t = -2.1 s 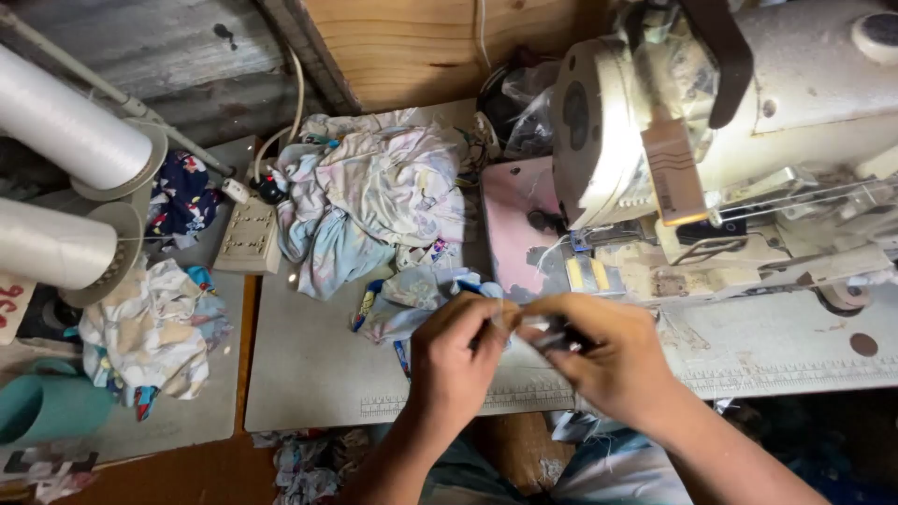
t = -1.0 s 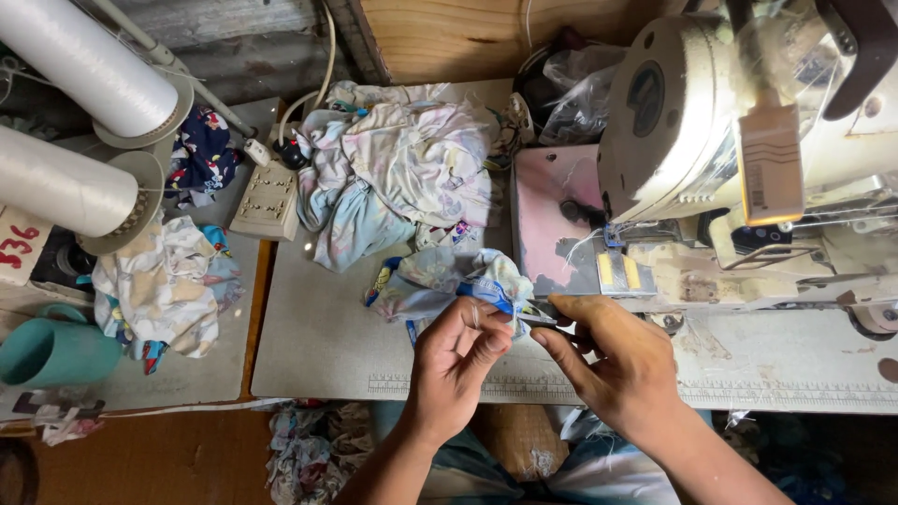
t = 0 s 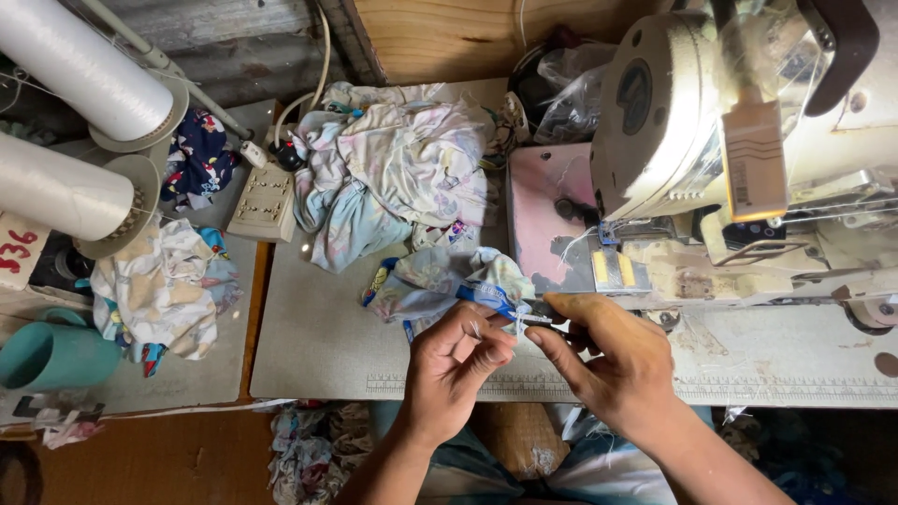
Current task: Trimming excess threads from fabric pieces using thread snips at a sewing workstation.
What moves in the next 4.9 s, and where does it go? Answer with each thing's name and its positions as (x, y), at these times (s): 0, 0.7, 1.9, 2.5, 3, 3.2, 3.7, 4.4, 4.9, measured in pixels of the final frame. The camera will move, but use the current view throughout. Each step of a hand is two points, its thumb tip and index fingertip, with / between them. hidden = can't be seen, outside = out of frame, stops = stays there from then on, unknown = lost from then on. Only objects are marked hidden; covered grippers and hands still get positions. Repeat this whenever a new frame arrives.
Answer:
red and black thread snips: (553, 324) (563, 343) (776, 344) (781, 345) (781, 345) (781, 345) (752, 349) (768, 351) (780, 352)
light blue garment with bright blue cartoon print: (446, 281) (457, 286) (452, 308) (401, 423) (464, 338) (465, 333) (464, 336) (483, 334) (492, 332)
left hand: (505, 345)/(505, 348) (538, 365)/(536, 365) (476, 379)/(476, 362) (241, 326)/(229, 316) (539, 447)/(533, 447) (549, 438)/(545, 441) (565, 443)/(560, 414) (601, 435)/(609, 405) (611, 448)/(605, 403)
right hand: (533, 335)/(549, 307) (557, 354)/(568, 335) (782, 335)/(785, 324) (509, 468)/(511, 418) (588, 406)/(612, 443) (584, 439)/(590, 453) (772, 349)/(764, 350) (706, 367)/(700, 358) (687, 419)/(707, 390)

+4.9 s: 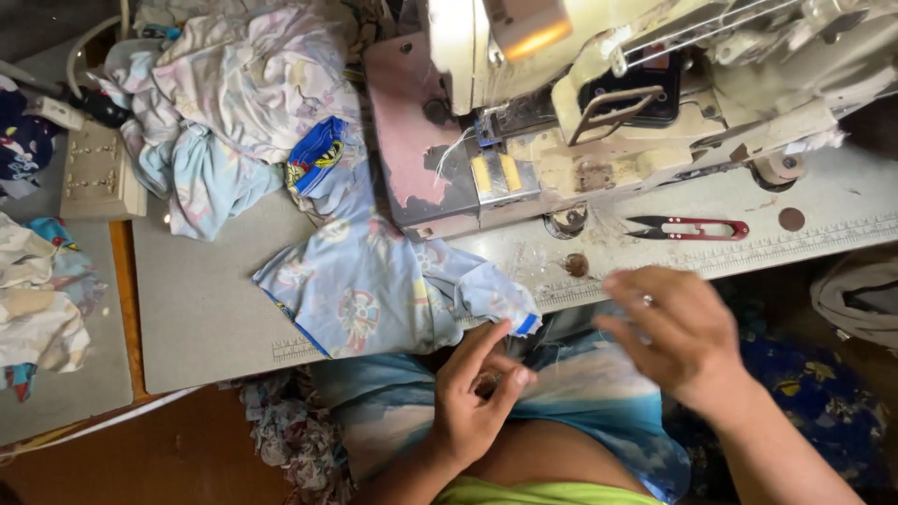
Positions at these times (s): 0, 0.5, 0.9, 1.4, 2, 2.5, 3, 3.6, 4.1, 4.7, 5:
light blue garment with bright blue cartoon print: (376, 274) (384, 296) (374, 259) (372, 271) (361, 275) (355, 271) (339, 273) (405, 218) (437, 193) (439, 191) (428, 179)
left hand: (519, 368)/(510, 323) (431, 360)/(386, 326) (358, 260)/(351, 235) (422, 344)/(424, 363) (461, 376)/(453, 358) (429, 378)/(424, 357) (409, 364)/(407, 355) (419, 90)/(395, 119) (455, 91)/(462, 76) (449, 77)/(455, 61) (440, 52)/(448, 35)
right hand: (596, 320)/(607, 288) (602, 324)/(599, 307) (509, 345)/(521, 341) (524, 325)/(514, 332) (519, 364)/(508, 355) (497, 374)/(484, 348) (490, 359)/(472, 341) (461, 211)/(460, 257) (511, 206)/(501, 253) (511, 211)/(497, 238) (504, 171)/(485, 222)

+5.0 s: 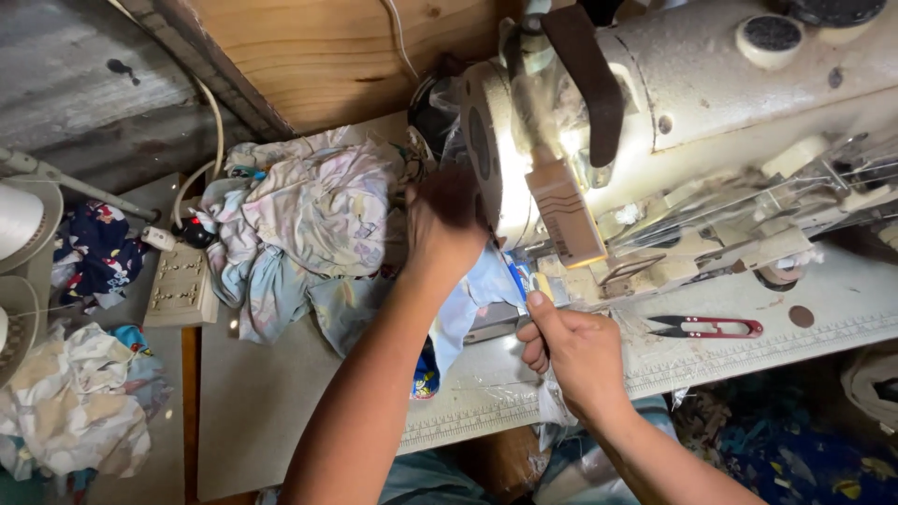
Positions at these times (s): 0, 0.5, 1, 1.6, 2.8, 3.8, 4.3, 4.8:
light blue garment with bright blue cartoon print: (466, 302) (439, 311) (442, 315) (446, 349) (474, 346) (455, 321) (448, 331) (449, 346)
left hand: (474, 201)/(479, 189) (489, 242)/(473, 241) (462, 237)/(456, 243) (498, 289)/(484, 295) (501, 308)/(502, 282) (469, 263)/(473, 272) (479, 268)/(476, 271) (486, 283)/(485, 280)
right hand: (532, 296)/(518, 339) (541, 298)/(529, 283) (526, 314)/(523, 309) (534, 296)/(532, 323) (528, 385)/(520, 386) (522, 330)/(519, 334) stops

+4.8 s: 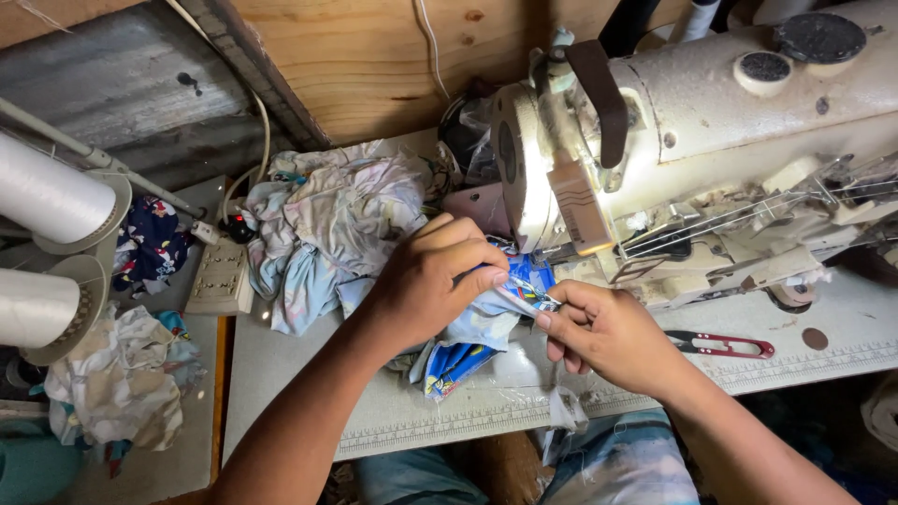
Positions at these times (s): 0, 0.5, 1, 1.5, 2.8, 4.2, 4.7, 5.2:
red and black thread snips: (716, 345) (716, 345) (716, 345) (716, 345) (716, 345) (716, 345) (716, 345) (611, 330)
light blue garment with bright blue cartoon print: (470, 330) (409, 313) (496, 336) (405, 307) (425, 302) (417, 319) (411, 309) (406, 316)
left hand: (508, 271)/(507, 269) (539, 342)/(520, 332) (518, 318)/(510, 302) (541, 324)/(529, 340) (543, 310)/(528, 334) (513, 256)/(499, 263) (413, 265)/(404, 259) (510, 311)/(514, 299)
right hand: (542, 319)/(539, 330) (535, 375)/(530, 386) (539, 379)/(536, 393) (539, 340)/(533, 331) (553, 340)/(545, 327) unknown

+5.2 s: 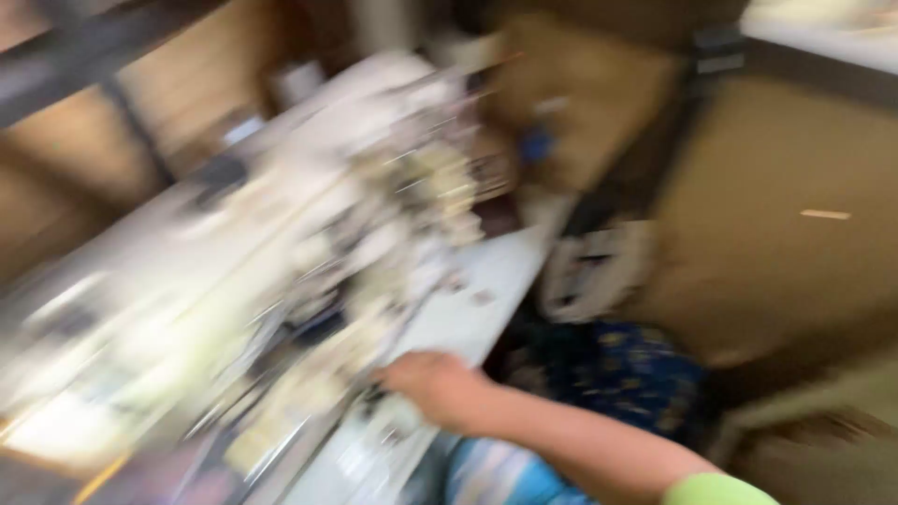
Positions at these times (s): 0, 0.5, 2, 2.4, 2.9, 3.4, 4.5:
red and black thread snips: (327, 428) outside outside outside (369, 425) (435, 348) (435, 348)
left hand: (248, 479)/(248, 462) outside outside outside outside outside outside
right hand: (405, 383)/(375, 383) outside/(185, 499) outside outside (405, 418)/(389, 415) outside outside

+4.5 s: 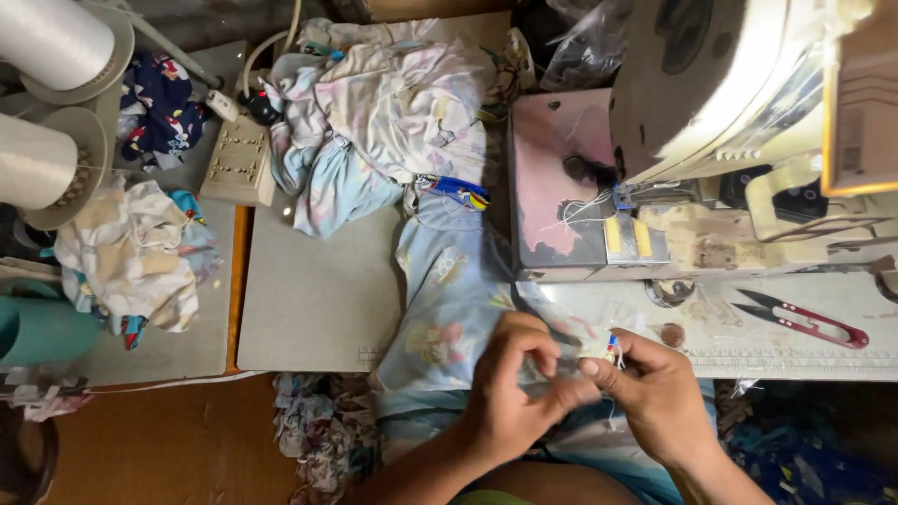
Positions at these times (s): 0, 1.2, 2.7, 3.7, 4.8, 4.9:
light blue garment with bright blue cartoon print: (456, 302) (492, 317) (543, 290) (560, 282) (519, 333) (510, 365)
left hand: (583, 374)/(561, 354) (539, 376)/(551, 366) (592, 157)/(570, 162) (611, 134)/(613, 118) (513, 273)/(497, 248) (485, 269)/(498, 273)
right hand: (587, 367)/(585, 364) (593, 408)/(601, 374) (603, 279)/(578, 307) (620, 328)/(598, 335) unknown

